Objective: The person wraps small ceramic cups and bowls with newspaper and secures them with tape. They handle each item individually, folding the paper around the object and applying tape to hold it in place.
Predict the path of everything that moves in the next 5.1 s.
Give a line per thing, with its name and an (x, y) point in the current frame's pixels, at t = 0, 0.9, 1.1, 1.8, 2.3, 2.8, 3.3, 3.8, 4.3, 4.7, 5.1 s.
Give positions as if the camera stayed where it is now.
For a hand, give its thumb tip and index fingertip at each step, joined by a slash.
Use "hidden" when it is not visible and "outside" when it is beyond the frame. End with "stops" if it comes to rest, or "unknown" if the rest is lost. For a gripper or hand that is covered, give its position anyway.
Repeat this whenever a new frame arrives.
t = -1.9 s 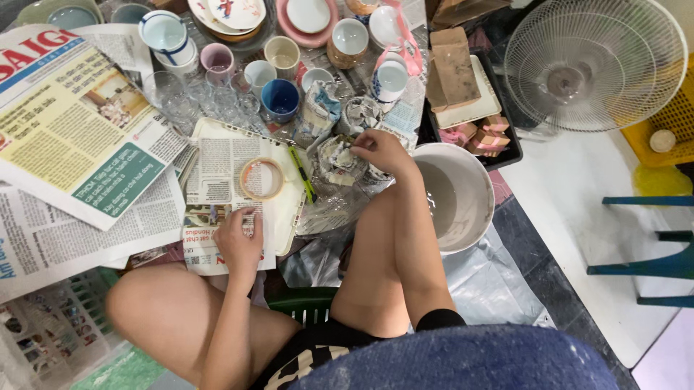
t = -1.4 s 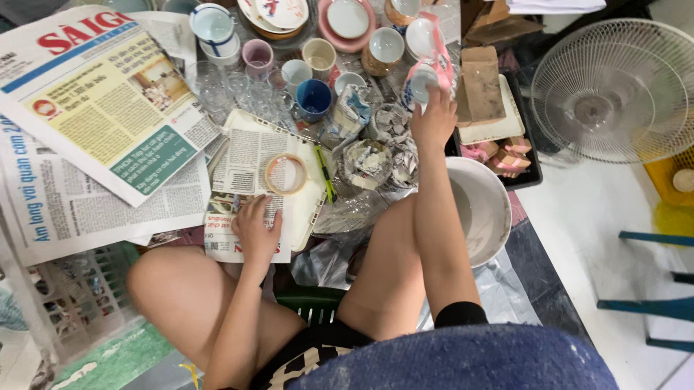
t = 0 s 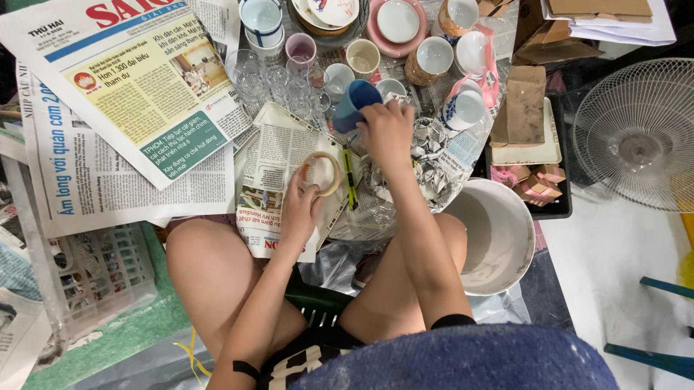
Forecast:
blue ceramic cup: (356, 105) (381, 115) (357, 119) (297, 198) (279, 210) (291, 212) (291, 206) (285, 209) (284, 210) (290, 208) (293, 200)
roll of tape: (320, 173) (310, 84) stops
small folded newspaper sheet: (275, 190) (275, 190) (275, 190) (281, 170) (285, 166) (284, 168) (285, 169) (289, 172) (287, 171) (291, 169) (294, 162)
left hand: (320, 200)/(316, 191) (309, 133)/(294, 98) (287, 260)/(290, 212) (298, 236)/(298, 225) (284, 235)/(282, 231) (285, 227)/(278, 223) (281, 216)/(277, 214) (266, 203)/(257, 192) (303, 250)/(280, 221) (290, 231)/(273, 202) (284, 219)/(280, 188)
right hand: (360, 125)/(364, 116) (384, 140)/(388, 128) (366, 140)/(371, 131) (309, 200)/(308, 199) (294, 211)/(296, 214) (301, 208)/(302, 213) (300, 209)/(307, 188) (287, 225)/(293, 203) (288, 223)/(294, 203) (289, 224)/(294, 202) (295, 206)/(296, 191)

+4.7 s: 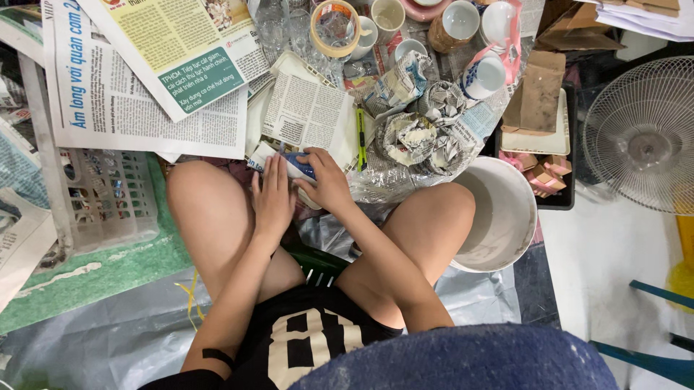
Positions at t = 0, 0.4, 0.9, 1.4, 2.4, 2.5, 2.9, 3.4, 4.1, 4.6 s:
blue ceramic cup: (297, 166) (301, 158) (303, 157) (294, 155) (289, 151) (290, 149) (293, 145) (295, 143) (294, 140) (299, 143)
small folded newspaper sheet: (300, 128) (303, 121) (307, 123) (306, 122) (306, 121) (308, 118) (310, 115) (312, 113) (309, 114) (317, 118)
left hand: (294, 190)/(281, 158) (290, 178)/(288, 144) (291, 177)/(290, 154) (296, 177)/(287, 146) (282, 138)/(279, 139) (281, 136)/(280, 132) (298, 159)/(293, 131) (297, 152)/(292, 140) (297, 156)/(285, 125) (301, 159)/(292, 133)
right hand: (295, 181)/(303, 159) (303, 162)/(305, 148) (316, 151)/(312, 141) (304, 166)/(301, 139) (295, 168)/(303, 134) (297, 166)/(305, 132) (301, 159)/(308, 131) (298, 163)/(301, 128) (304, 139)/(297, 120) (317, 148)/(302, 122)

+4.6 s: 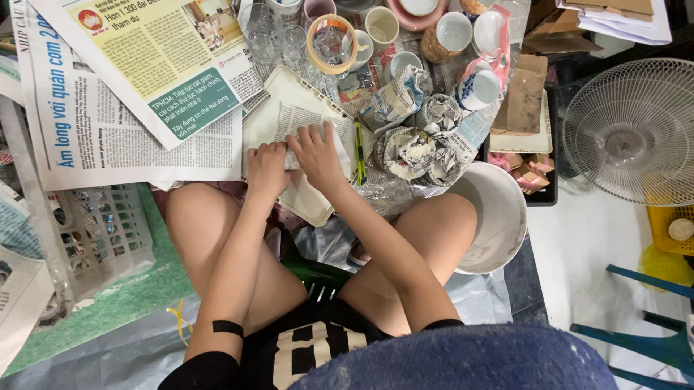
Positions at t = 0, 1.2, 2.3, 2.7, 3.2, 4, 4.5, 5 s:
blue ceramic cup: (292, 156) (302, 154) (314, 128) (326, 156) (346, 152) (349, 142) (331, 148) (319, 161)
small folded newspaper sheet: (311, 134) (318, 146) (317, 123) (321, 159) (344, 149) (344, 148) (331, 141) (320, 149)
left hand: (294, 172)/(284, 146) (305, 173)/(289, 160) (317, 157)/(295, 144) (329, 198)/(325, 183) (336, 187)/(337, 190) (324, 178)/(327, 181) (312, 178)/(326, 180) (294, 159)/(311, 163)
right hand: (310, 161)/(294, 136) (310, 162)/(301, 137) (324, 178)/(353, 146) (314, 187)/(321, 161) (338, 166)/(329, 152) (330, 163)/(333, 149) (314, 173)/(325, 155) (304, 177)/(319, 156)

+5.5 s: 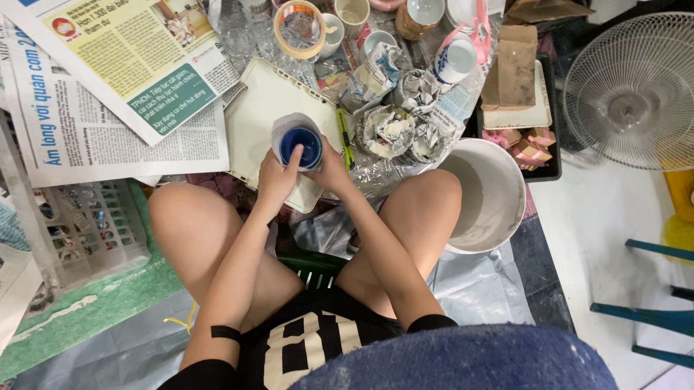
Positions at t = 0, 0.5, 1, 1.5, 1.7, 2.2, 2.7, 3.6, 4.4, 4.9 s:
small folded newspaper sheet: (297, 135) (307, 127) (309, 128) (304, 128) (305, 129) (307, 132) (310, 137) (306, 139) stops
left hand: (300, 146)/(292, 146) (310, 142)/(301, 138) (298, 142)/(289, 129) (290, 161)/(287, 136) (293, 173)/(282, 145) (306, 168)/(296, 127) (309, 173)/(299, 160) (314, 165)/(296, 126) (309, 162)/(300, 131) (317, 159)/(295, 136)
right hand: (297, 170)/(308, 136) (326, 159)/(328, 141) (326, 162)/(332, 124) (312, 162)/(315, 153) (311, 161)/(315, 153) (313, 158)/(318, 152) (318, 132)/(324, 108) (317, 154)/(310, 131) (322, 158)/(319, 148) (324, 147)/(326, 139)

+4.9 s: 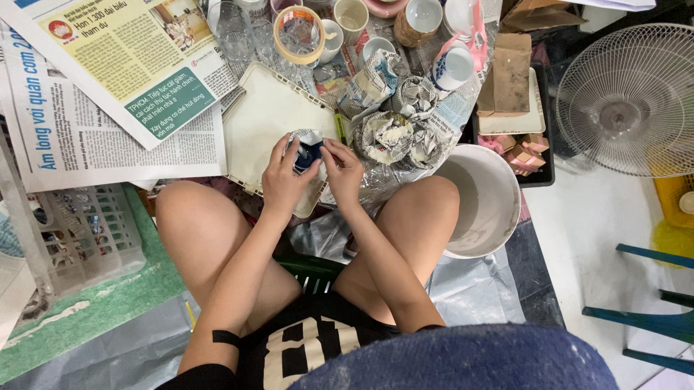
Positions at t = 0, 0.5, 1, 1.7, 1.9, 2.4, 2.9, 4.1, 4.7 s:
blue ceramic cup: (306, 155) (310, 161) (309, 166) (309, 159) (306, 162) (312, 168) (309, 163) (304, 158) (304, 155)
small folded newspaper sheet: (306, 146) (308, 154) (306, 163) (308, 156) (306, 157) (310, 161) (308, 160) (303, 155) (300, 154)
left hand: (316, 163)/(295, 140) (319, 166)/(300, 136) (321, 180)/(306, 140) (308, 164)/(304, 138) (293, 167)/(301, 138) (295, 168)/(300, 130) (292, 157)/(295, 136) (287, 155)/(292, 133) (286, 150)/(285, 132)
right hand: (323, 152)/(325, 144) (322, 153)/(320, 150) (321, 154)/(318, 146) (322, 152)/(316, 143) (318, 153)/(316, 148) (316, 152)/(313, 140) (315, 145)/(317, 139) (311, 180)/(315, 174) (320, 153)/(323, 146)

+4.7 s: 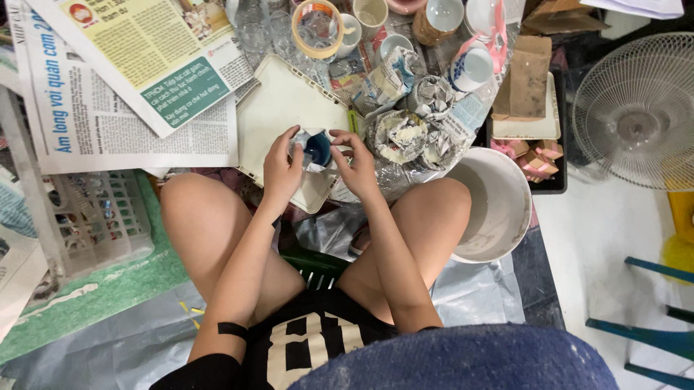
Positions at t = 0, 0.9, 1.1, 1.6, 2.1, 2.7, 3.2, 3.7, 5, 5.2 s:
blue ceramic cup: (316, 149) (319, 155) (319, 155) (319, 155) (319, 155) (308, 163) (314, 158) (311, 156) (304, 161) (295, 161)
small folded newspaper sheet: (312, 148) (316, 157) (316, 157) (316, 157) (316, 157) (310, 167) (313, 162) (311, 160) (304, 163) (295, 163)
Sài Gòn newspaper page with yellow and green panels: (152, 42) (146, 45) (161, 37) (207, 79) stops
newspaper scrap with light blue panel: hidden outside outside (64, 187) (232, 182) (318, 140) (318, 154) (313, 149) (304, 159) (295, 157)
left hand: (299, 144)/(298, 126) (165, 107)/(162, 118) (177, 123)/(153, 120) (81, 236)/(10, 222) (209, 248)/(181, 225) (328, 186)/(290, 129) (309, 162)/(311, 147) (310, 154)/(304, 148) (321, 177)/(297, 141) (315, 174)/(288, 138)
right hand: (332, 148)/(335, 142) (350, 146)/(350, 139) (346, 150)/(347, 141) (191, 243)/(175, 230) (221, 218)/(205, 178) (323, 148)/(324, 131) (319, 161)/(314, 137) (321, 162)/(318, 147) (321, 152)/(313, 146) (314, 161)/(307, 142)

